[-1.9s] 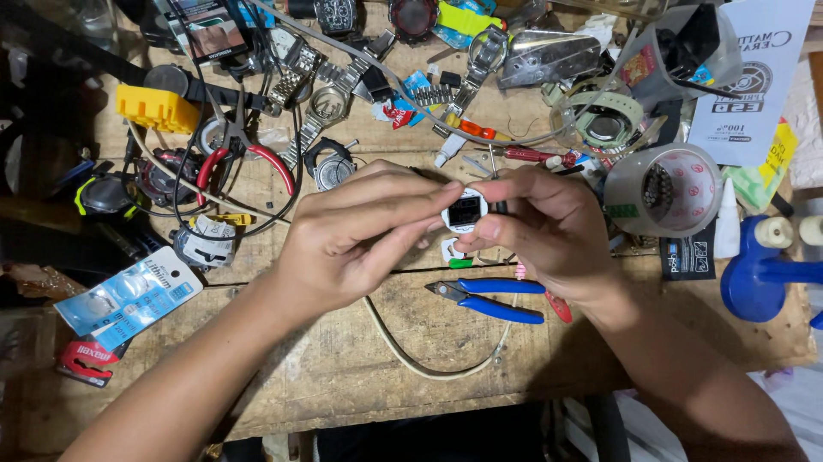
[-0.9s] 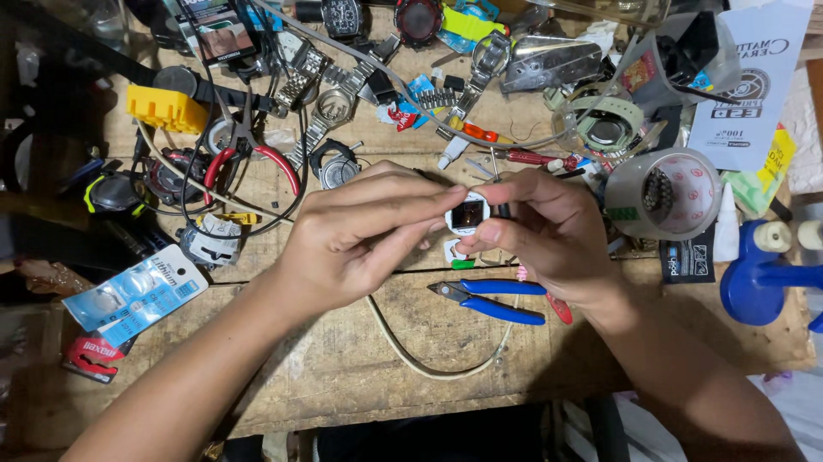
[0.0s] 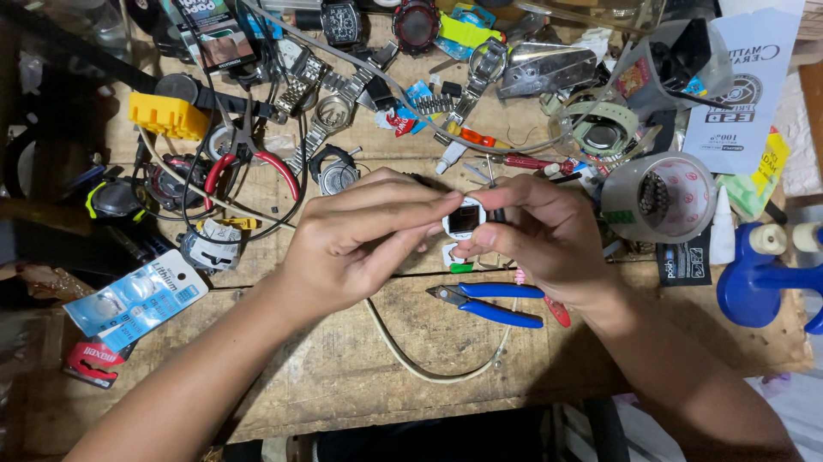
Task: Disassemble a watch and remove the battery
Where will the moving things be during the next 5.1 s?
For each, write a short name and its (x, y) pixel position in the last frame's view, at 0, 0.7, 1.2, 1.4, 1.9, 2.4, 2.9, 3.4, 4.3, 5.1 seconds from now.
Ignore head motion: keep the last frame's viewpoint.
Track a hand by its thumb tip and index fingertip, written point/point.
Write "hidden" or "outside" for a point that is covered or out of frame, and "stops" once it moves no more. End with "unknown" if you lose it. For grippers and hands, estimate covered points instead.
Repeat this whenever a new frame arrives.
round white and green digital watch module: (463, 218) (454, 192) (452, 197) (452, 197) (452, 199) (451, 202) (450, 203) (449, 205) (416, 168) (421, 175)
small black precision screwdriver: (498, 210) (508, 194) (506, 196) (508, 195) (506, 195) (501, 195) (501, 195) (496, 202) (496, 185) (473, 202)
left hand: (431, 231)/(455, 206) (439, 214)/(441, 155) (443, 220)/(451, 177) (439, 218)/(445, 185) (439, 220)/(442, 192) (447, 227)/(440, 192) (448, 229)/(441, 193) (450, 229)/(441, 197) (410, 183)/(417, 147) (419, 194)/(423, 151)
right hand: (480, 231)/(479, 207) (462, 208)/(474, 193) (455, 218)/(470, 192) (461, 212)/(475, 189) (462, 212)/(471, 192) (473, 208)/(466, 200) (471, 208)/(467, 200) (466, 210)/(466, 201) (489, 196)/(499, 174) (464, 211)/(468, 195)

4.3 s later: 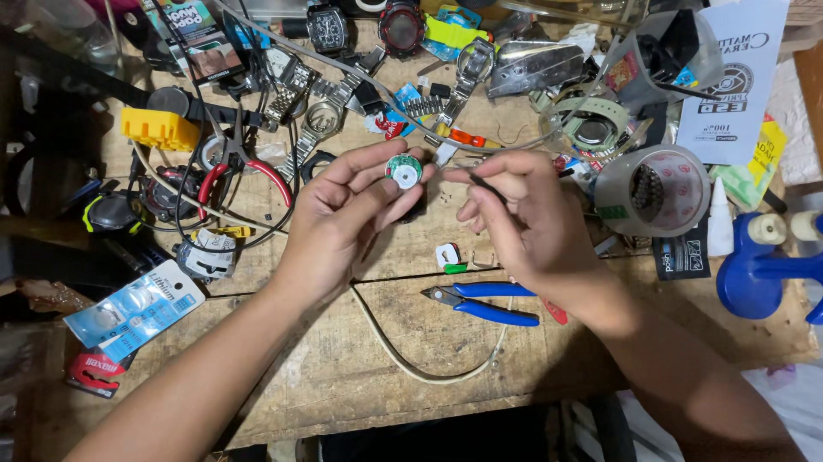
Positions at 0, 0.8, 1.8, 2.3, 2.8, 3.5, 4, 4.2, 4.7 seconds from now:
round white and green digital watch module: (404, 171) (409, 178) (411, 181) (413, 183) (417, 186) (420, 188) stops
small black precision screwdriver: (484, 185) (463, 203) (462, 206) (460, 211) (462, 213) (461, 221) (449, 215) stops
left hand: (398, 186)/(405, 150) (408, 196)/(410, 154) (413, 199)/(412, 152) (415, 202)/(410, 152) (418, 204)/(414, 155) (419, 207)/(415, 161) (421, 212)/(415, 164) (419, 210)/(420, 168) (421, 210)/(422, 169)
right hand: (477, 196)/(486, 174) (455, 211)/(458, 196) (452, 212)/(459, 198) (448, 220)/(457, 205) (453, 217)/(461, 195) (440, 223)/(458, 223) (456, 217)/(446, 232) (451, 219)/(454, 224) (455, 215)/(442, 212)

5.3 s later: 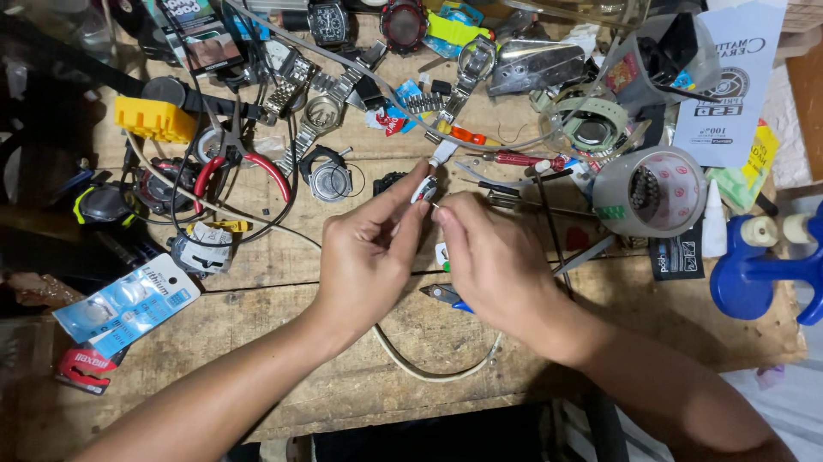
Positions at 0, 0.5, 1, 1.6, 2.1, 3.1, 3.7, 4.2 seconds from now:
round white and green digital watch module: (424, 191) (426, 190) (433, 190) (432, 191) (430, 188) (394, 157) (419, 170) (428, 179)
small black precision screwdriver: (438, 209) (439, 208) (444, 211) (456, 226) (440, 204) (466, 204) (479, 186) (486, 182)
left hand: (421, 210)/(421, 166) (421, 210)/(425, 164) (426, 211)/(432, 167) (428, 212)/(431, 167) (424, 209)/(429, 164) (387, 175)/(376, 121) (414, 194)/(416, 142) (423, 207)/(429, 150)
right hand: (445, 219)/(444, 222) (445, 218)/(444, 216) (448, 210)/(441, 235) (453, 208)/(441, 236) (450, 212)/(440, 212) (458, 209)/(469, 193) (468, 192)/(466, 185) (483, 186)/(480, 175)

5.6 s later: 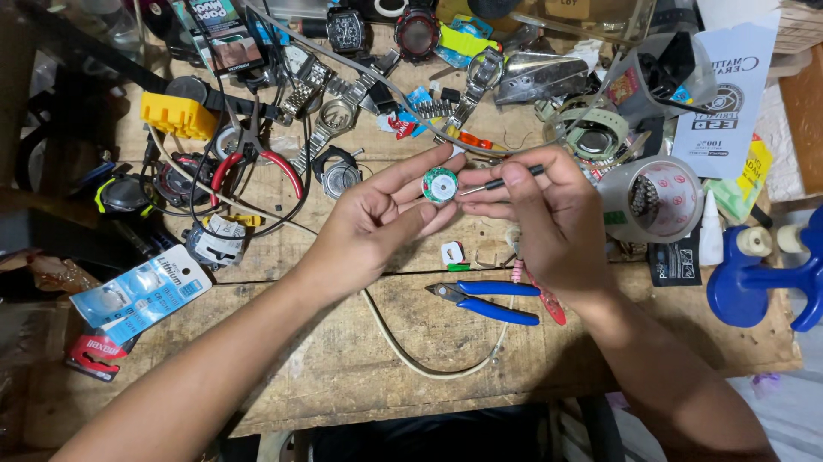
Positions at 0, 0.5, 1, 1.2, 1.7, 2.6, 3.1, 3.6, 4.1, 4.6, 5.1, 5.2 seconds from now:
round white and green digital watch module: (440, 185) (444, 190) (450, 199) (451, 202) (454, 204) (457, 206) (455, 203) (454, 204) (427, 180) (412, 169) (421, 174) (422, 176)
small black precision screwdriver: (502, 181) (508, 185) (506, 186) (511, 188) (506, 188) (505, 189) (505, 184) (502, 185) (527, 187) (503, 188) (505, 186) (505, 180)
left hand: (437, 217)/(453, 150) (441, 218)/(455, 167) (446, 229)/(463, 174) (447, 231)/(466, 175) (447, 231)/(465, 176) (451, 231)/(473, 186) (448, 225)/(469, 183) (447, 226)/(470, 185) (425, 199)/(441, 158) (406, 178)/(410, 153) (414, 181)/(429, 156) (414, 182)/(431, 158)
right hand: (509, 171)/(496, 177) (515, 174)/(504, 177) (508, 179)/(524, 119) (510, 177)/(539, 162) (509, 174)/(528, 162) (513, 173)/(520, 159) (519, 166)/(516, 155) (510, 177)/(505, 157) (514, 196)/(513, 187) (502, 183)/(496, 180) (501, 191)/(499, 178) (505, 187)/(502, 175)

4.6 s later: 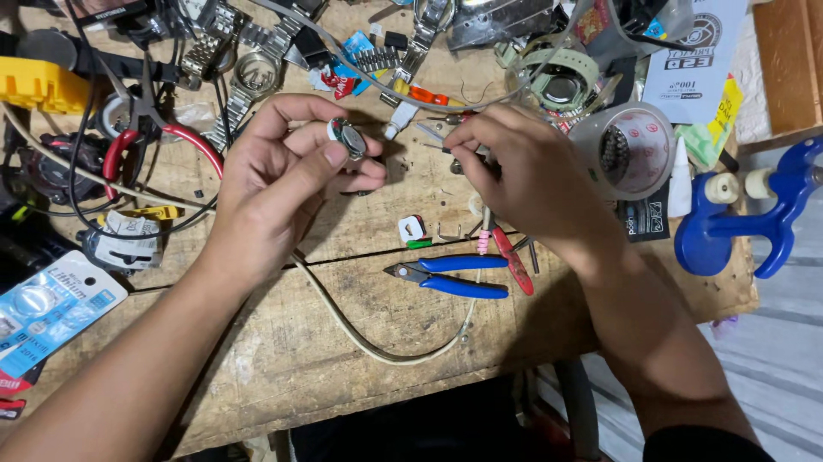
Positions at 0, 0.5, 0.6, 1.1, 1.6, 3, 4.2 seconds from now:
round white and green digital watch module: (347, 139) (358, 144) (359, 146) (371, 159) (375, 162) stops
small black precision screwdriver: (460, 151) (462, 149) (462, 144) (434, 175) stops
left hand: (340, 151)/(343, 118) (349, 154)/(366, 121) (350, 155)/(370, 123) (361, 168)/(380, 138) (364, 171)/(384, 146) (377, 179)/(388, 154) (374, 172)/(391, 151)
right hand: (459, 146)/(452, 143) (458, 156)/(455, 140) (462, 152)/(458, 138) (432, 177)/(424, 165) (428, 178)/(418, 170) (439, 165)/(436, 181) (433, 192)/(431, 176)

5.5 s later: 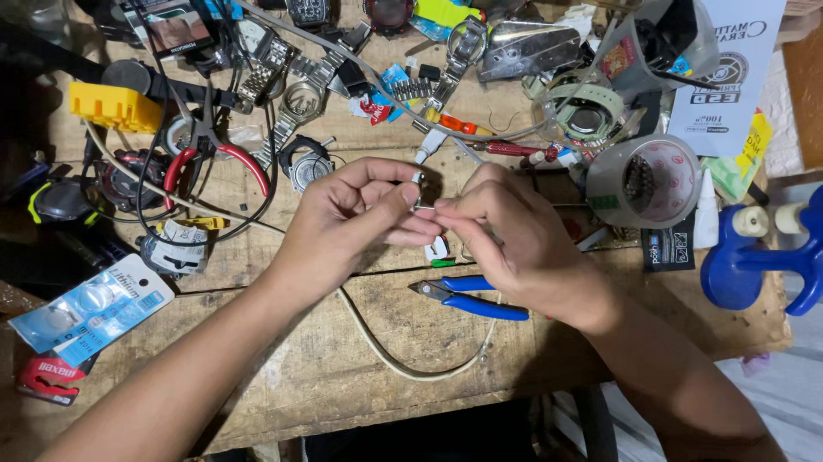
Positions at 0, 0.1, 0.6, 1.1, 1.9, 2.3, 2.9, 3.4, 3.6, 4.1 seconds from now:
round white and green digital watch module: (417, 190) (419, 192) (416, 186) (417, 187) (417, 187) (418, 186) (416, 183) (416, 187) (415, 189) (422, 209)
small black precision screwdriver: (460, 212) (462, 209) (459, 209) (461, 206) (462, 200) (463, 199) (478, 193) (485, 196) (483, 200) (479, 207)
left hand: (412, 199)/(428, 179) (412, 196)/(431, 183) (411, 190)/(428, 178) (411, 190)/(426, 178) (408, 190)/(421, 177) (406, 192)/(423, 178) (403, 191)/(415, 172) (404, 193)/(418, 175) (408, 198)/(424, 175) (422, 212)/(428, 197)
right hand: (445, 220)/(451, 209) (451, 221)/(451, 202) (455, 221)/(453, 201) (448, 229)/(449, 188) (450, 207)/(444, 199) (452, 208)/(447, 203) (440, 204)/(445, 194) (438, 196)/(442, 188) (449, 188)/(448, 183) (447, 199)/(447, 190)

